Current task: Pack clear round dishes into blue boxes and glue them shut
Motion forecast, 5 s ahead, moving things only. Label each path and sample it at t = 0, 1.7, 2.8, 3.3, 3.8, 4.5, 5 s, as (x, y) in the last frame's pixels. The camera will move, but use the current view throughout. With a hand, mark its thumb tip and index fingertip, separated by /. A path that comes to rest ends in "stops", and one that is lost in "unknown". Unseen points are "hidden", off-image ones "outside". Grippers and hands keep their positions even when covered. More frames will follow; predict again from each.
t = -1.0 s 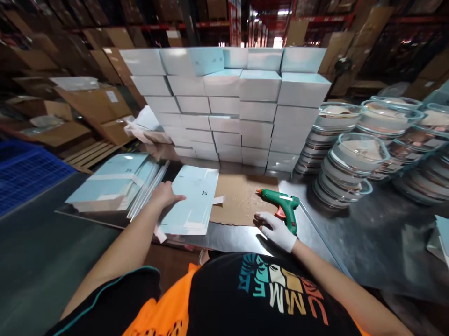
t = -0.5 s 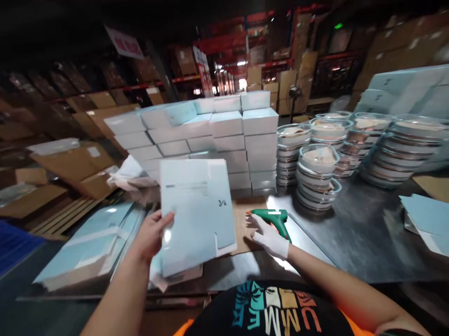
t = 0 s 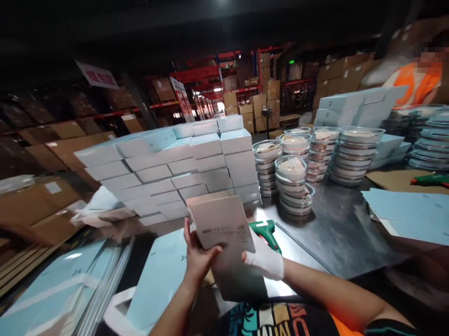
light blue cardboard box: (226, 245) (207, 257) (220, 251) (218, 251) (223, 250) (230, 252) (228, 261)
green hot glue gun: (265, 231) (261, 212) (270, 209) (259, 209) (260, 235) stops
left hand: (222, 246)/(187, 220) (175, 250)/(179, 236) (213, 244)/(205, 232) (206, 246)/(200, 235) (204, 239)/(203, 229) (218, 258)/(221, 247) (223, 276)/(227, 239)
right hand: (243, 247)/(230, 222) (265, 231)/(265, 218) (268, 223)/(271, 227) (255, 223)/(259, 228) (251, 214)/(251, 217) (247, 250)/(238, 241) (233, 272)/(221, 233)

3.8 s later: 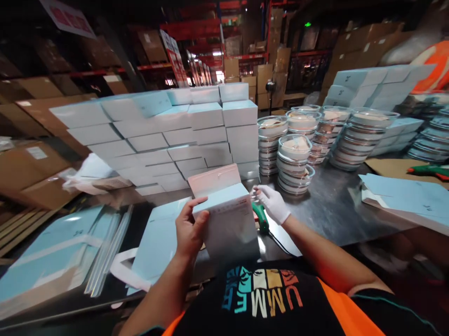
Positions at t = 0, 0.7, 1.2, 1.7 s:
light blue cardboard box: (226, 220) (233, 222) (231, 230) (196, 166)
left hand: (208, 209)/(206, 200) (222, 226)/(224, 217) (226, 242)/(231, 210) (193, 201)/(198, 191)
right hand: (254, 190)/(252, 193) (250, 221)/(242, 213) (235, 239)/(225, 205) (297, 153)/(297, 153)

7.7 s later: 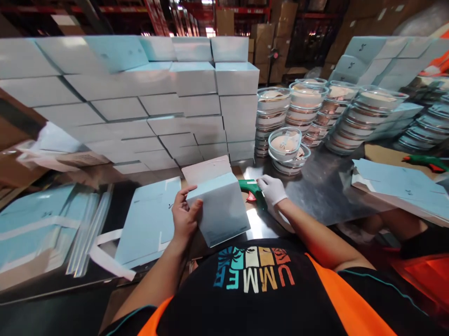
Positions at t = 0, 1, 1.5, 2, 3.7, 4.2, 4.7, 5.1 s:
light blue cardboard box: (220, 205) (221, 208) (220, 214) (222, 217) (141, 55) (141, 55) (141, 55) hidden
light blue cardboard box: (149, 222) (149, 222) (149, 222) (149, 222) (149, 222) (154, 222) (158, 221) (158, 221)
long translucent glue stick: hidden (283, 198) (283, 198) (283, 198) (283, 198) (287, 202) (291, 206) (295, 210)
left hand: (202, 198)/(195, 188) (205, 215)/(199, 203) (214, 223)/(218, 211) (215, 227)/(221, 215) (166, 155)/(150, 149) unknown
right hand: (252, 177)/(254, 182) (235, 212)/(233, 199) (235, 215)/(224, 211) (235, 228)/(229, 200) (244, 220)/(239, 214) (271, 195)/(270, 194) unknown

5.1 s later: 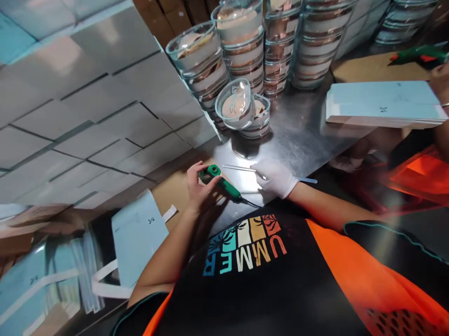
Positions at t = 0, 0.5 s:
long translucent glue stick: (269, 175) (276, 162)
right hand: (254, 174)/(250, 172) (246, 166)/(245, 165)

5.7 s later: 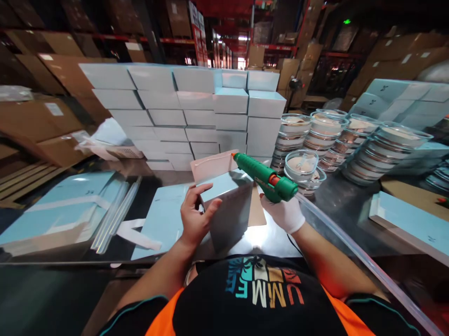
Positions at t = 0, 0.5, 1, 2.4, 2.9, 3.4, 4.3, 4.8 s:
light blue cardboard box: (226, 203) (225, 210) (242, 204) (236, 223) (232, 183) (245, 221) (227, 206) (219, 208)
green hot glue gun: (265, 176) (265, 193) (273, 221) (273, 221) (273, 221) (267, 213) (260, 204) (271, 183)
clear round dish: (301, 165) (301, 165) (301, 165) (301, 165) (311, 157) (247, 202) hidden hidden
long translucent glue stick: (351, 245) (307, 197) (320, 203) (320, 203) (320, 203) (320, 203) (305, 202) (340, 180)
left hand: (219, 197)/(210, 186) (207, 192)/(205, 186) (231, 203)/(226, 191) (233, 224)/(247, 189) (222, 208)/(206, 186) (240, 230)/(233, 215) (222, 218)/(213, 204) (210, 209)/(204, 200)
right hand: (257, 195)/(261, 194) (267, 188)/(259, 198) unknown

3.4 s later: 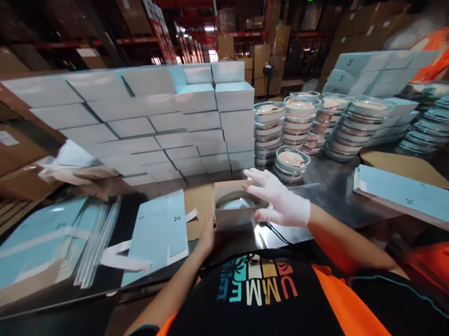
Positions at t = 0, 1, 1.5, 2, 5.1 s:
light blue cardboard box: (235, 219) (212, 210) (203, 213) (208, 213) (212, 213)
green hot glue gun: (252, 209) (248, 200) (255, 176) (247, 189) hidden
long translucent glue stick: (302, 187) (289, 190) (318, 161) (352, 234) hidden
left hand: (231, 230)/(222, 216) (209, 223)/(197, 211) (192, 217)/(187, 209) (200, 210)/(194, 204) (202, 209)/(195, 204)
right hand: (251, 220)/(241, 188) (249, 200)/(253, 199) (258, 197)/(262, 185) (245, 202)/(246, 205) unknown

